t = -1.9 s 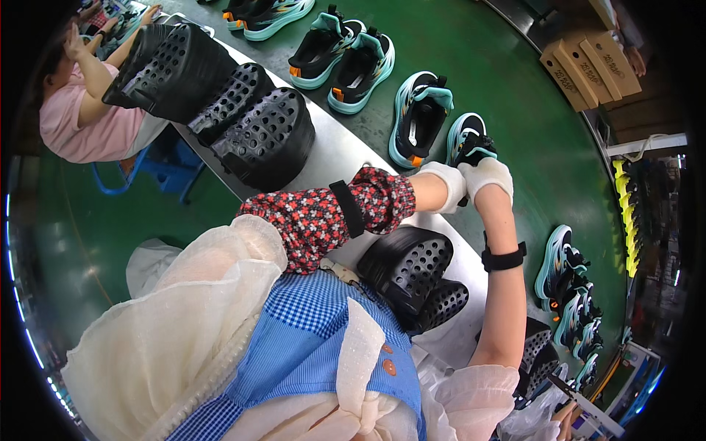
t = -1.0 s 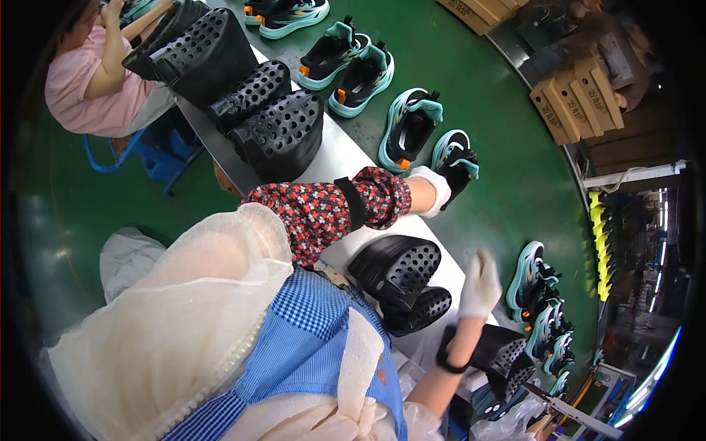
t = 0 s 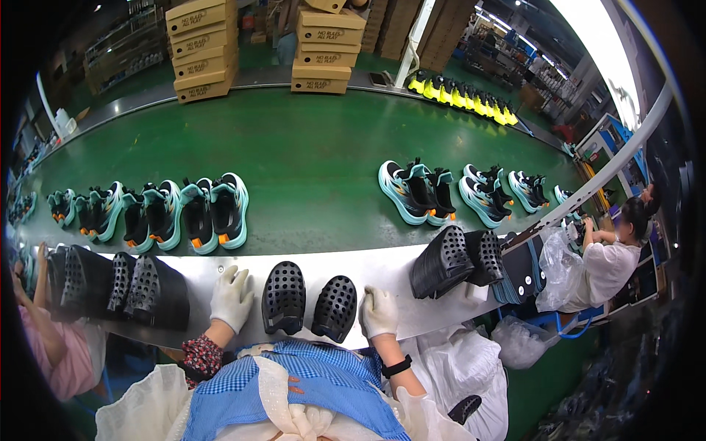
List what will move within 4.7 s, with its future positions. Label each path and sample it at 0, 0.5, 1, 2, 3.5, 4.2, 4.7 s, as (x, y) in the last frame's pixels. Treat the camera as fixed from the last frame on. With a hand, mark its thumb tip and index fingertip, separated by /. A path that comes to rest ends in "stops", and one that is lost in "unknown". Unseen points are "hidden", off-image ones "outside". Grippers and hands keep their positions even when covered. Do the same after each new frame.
black and teal sneaker: (404, 192) (404, 192) (404, 192) (404, 192) (363, 196) (309, 198) (294, 203)
black and teal sneaker: (438, 195) (438, 195) (438, 195) (438, 195) (393, 201) (335, 194) (247, 215)
right hand: (370, 295)/(366, 292) (371, 295)/(367, 292) (373, 294)/(369, 290) (373, 293)/(369, 290) (371, 206)/(383, 203) (322, 228)/(330, 219) (306, 331)/(305, 305)

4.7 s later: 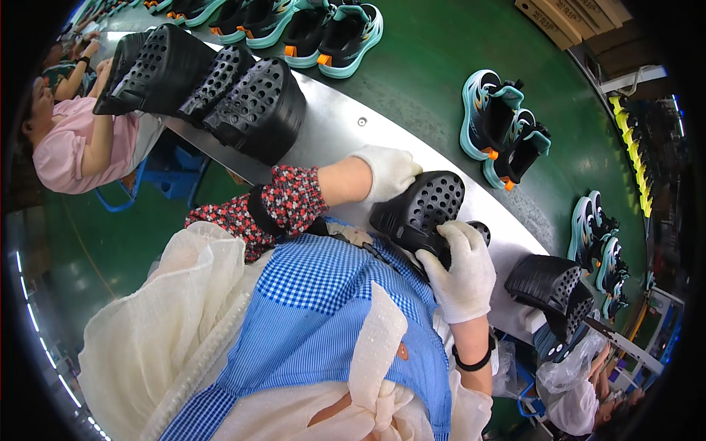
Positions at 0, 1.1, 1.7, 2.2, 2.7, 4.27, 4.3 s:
black and teal sneaker: (487, 114) (487, 114) (468, 90) (460, 86) (457, 83) (397, 44) (397, 44)
black perforated shoe insert: (430, 209) (475, 140) (485, 104) hidden hidden hidden hidden
black perforated shoe insert: (477, 234) (477, 234) (477, 234) (477, 234) (477, 234) (482, 179) (480, 174)
left hand: (412, 180)/(412, 175) (493, 91)/(492, 93) (467, 144)/(466, 135) (455, 144)/(457, 134) (448, 139)/(445, 131) (502, 162)/(509, 178) (496, 155)/(508, 168)
right hand: (421, 256)/(441, 232) (466, 169)/(483, 165) (490, 108)/(498, 114) (464, 95)/(470, 98) (470, 128)/(474, 116) (478, 250)/(502, 218) (477, 244)/(500, 209)

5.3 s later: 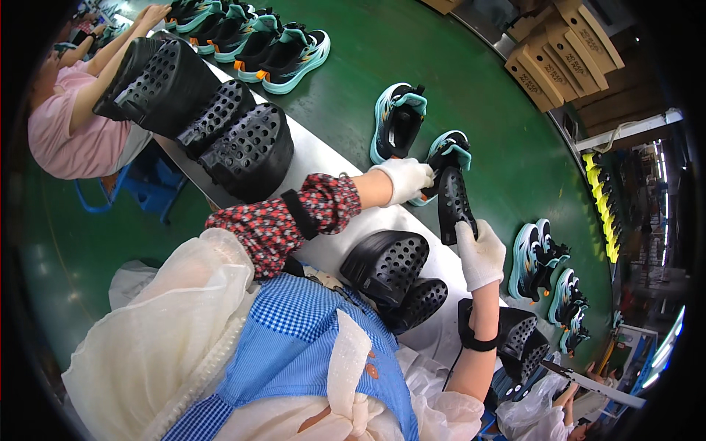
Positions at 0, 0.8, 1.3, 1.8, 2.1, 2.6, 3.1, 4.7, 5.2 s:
black and teal sneaker: (445, 160) (435, 148) (431, 146) (430, 149) (428, 147) (422, 142) (413, 122) (361, 97) (361, 97)
black and teal sneaker: (525, 261) (525, 261) (525, 261) (525, 261) (526, 246) (502, 220) (459, 191) (440, 175) (437, 162)
black and teal sneaker: (550, 254) (550, 254) (550, 254) (544, 245) (544, 242) (522, 232) (491, 198) (461, 155) (461, 155)
black perforated shoe insert: (395, 266) (395, 266) (395, 266) (395, 266) (395, 266) (395, 266) (395, 266) (394, 264) (417, 260)
left hand: (420, 202)/(425, 187) (424, 201)/(424, 192) (421, 194)/(414, 184) (400, 189)/(402, 181) (401, 187)/(411, 174) (396, 180)/(408, 169) (400, 152)/(406, 144) (417, 200)/(429, 182) (433, 222)/(447, 207)
right hand: (462, 223)/(465, 230) (433, 159)/(440, 163) (437, 148)/(436, 153) (541, 258)/(544, 261) (531, 258)/(533, 260) (508, 225)/(511, 233) (469, 225)/(478, 222) (387, 302)/(407, 289) (411, 308)/(437, 295)

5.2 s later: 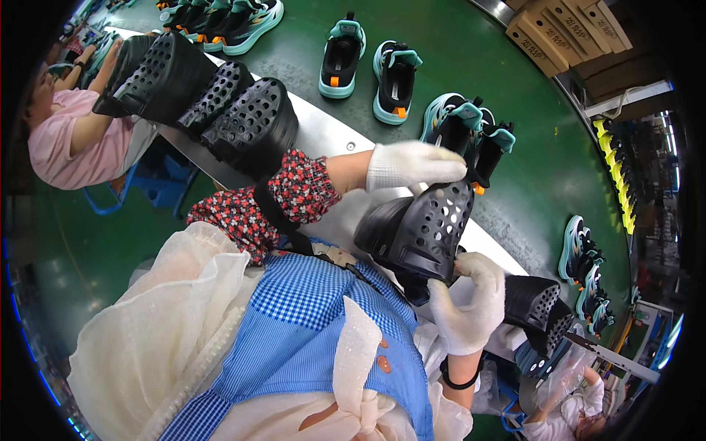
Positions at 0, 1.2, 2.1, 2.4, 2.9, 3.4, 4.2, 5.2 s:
black and teal sneaker: (450, 125) (437, 115) (428, 106) (422, 107) (417, 100) (414, 89) (371, 67) (371, 67)
black and teal sneaker: (489, 152) (489, 152) (489, 152) (489, 152) (489, 152) (489, 152) (489, 152) (438, 101)
black perforated shoe insert: (436, 228) (458, 151) hidden hidden hidden hidden hidden hidden
black perforated shoe insert: (444, 269) (444, 269) (444, 269) (444, 269) (444, 269) (442, 273) (457, 265) (457, 147)
left hand: (450, 185)/(464, 171) (434, 168)/(434, 162) (428, 168)/(426, 159) (423, 163)/(422, 157) (420, 149)/(416, 135) (410, 130)/(427, 115) (458, 186)/(460, 169) (440, 164)/(438, 144)
right hand: (432, 279)/(459, 263) (468, 163)/(476, 175) (431, 121)/(442, 130) (426, 112)/(434, 118) (458, 169)/(458, 162) (419, 305)/(440, 288) (453, 303)/(476, 286) (467, 166)/(474, 180)

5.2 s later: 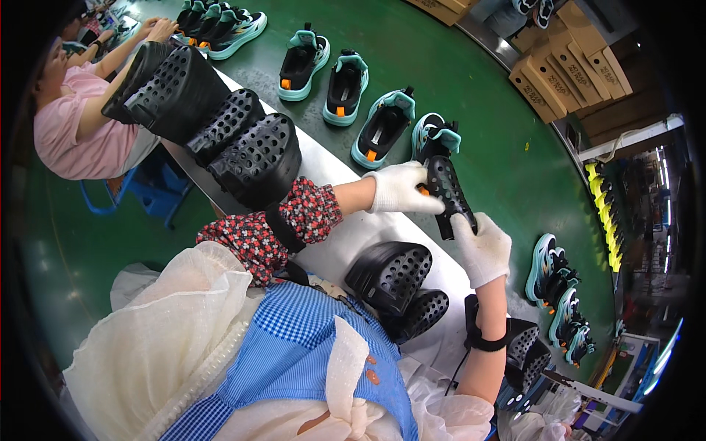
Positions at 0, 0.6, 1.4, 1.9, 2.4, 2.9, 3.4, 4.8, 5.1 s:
black and teal sneaker: (435, 146) (429, 146) (407, 134) (414, 143) (426, 144) (420, 147) stops
black perforated shoe insert: (449, 196) (438, 163) hidden hidden hidden hidden hidden hidden hidden
left hand: (431, 209)/(431, 187) (423, 197)/(422, 191) (401, 186)/(396, 177) (401, 180)/(400, 166) (381, 172)/(404, 144) (300, 245)/(315, 227) (303, 240)/(316, 229) (303, 227)/(319, 223) (336, 230)/(356, 211)
right hand: (456, 214)/(463, 226) (440, 159)/(448, 179) (404, 132)/(406, 134) (445, 193)/(450, 184) (430, 322)/(445, 316) (436, 324)/(446, 318) stops

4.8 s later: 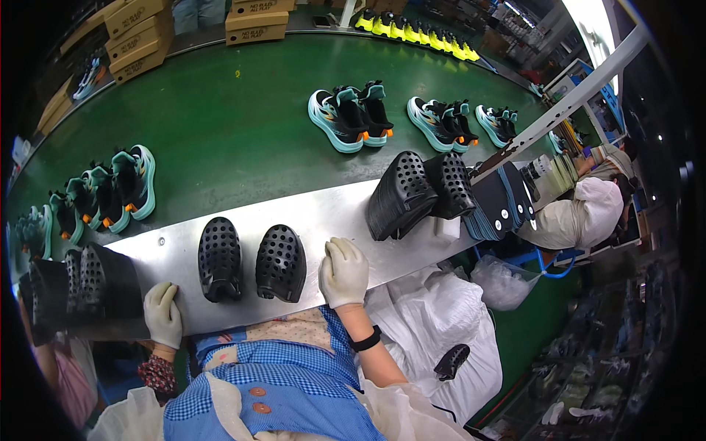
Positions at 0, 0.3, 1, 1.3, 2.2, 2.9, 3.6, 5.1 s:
left hand: (169, 302)/(173, 289) (192, 282)/(186, 255) (193, 268)/(190, 244) stops
right hand: (331, 256)/(330, 246) (332, 255)/(332, 247) (335, 255)/(334, 247) (335, 254)/(334, 247) (333, 254)/(331, 247) (333, 255)/(331, 248) (336, 252)/(335, 248) (351, 247)/(350, 244)

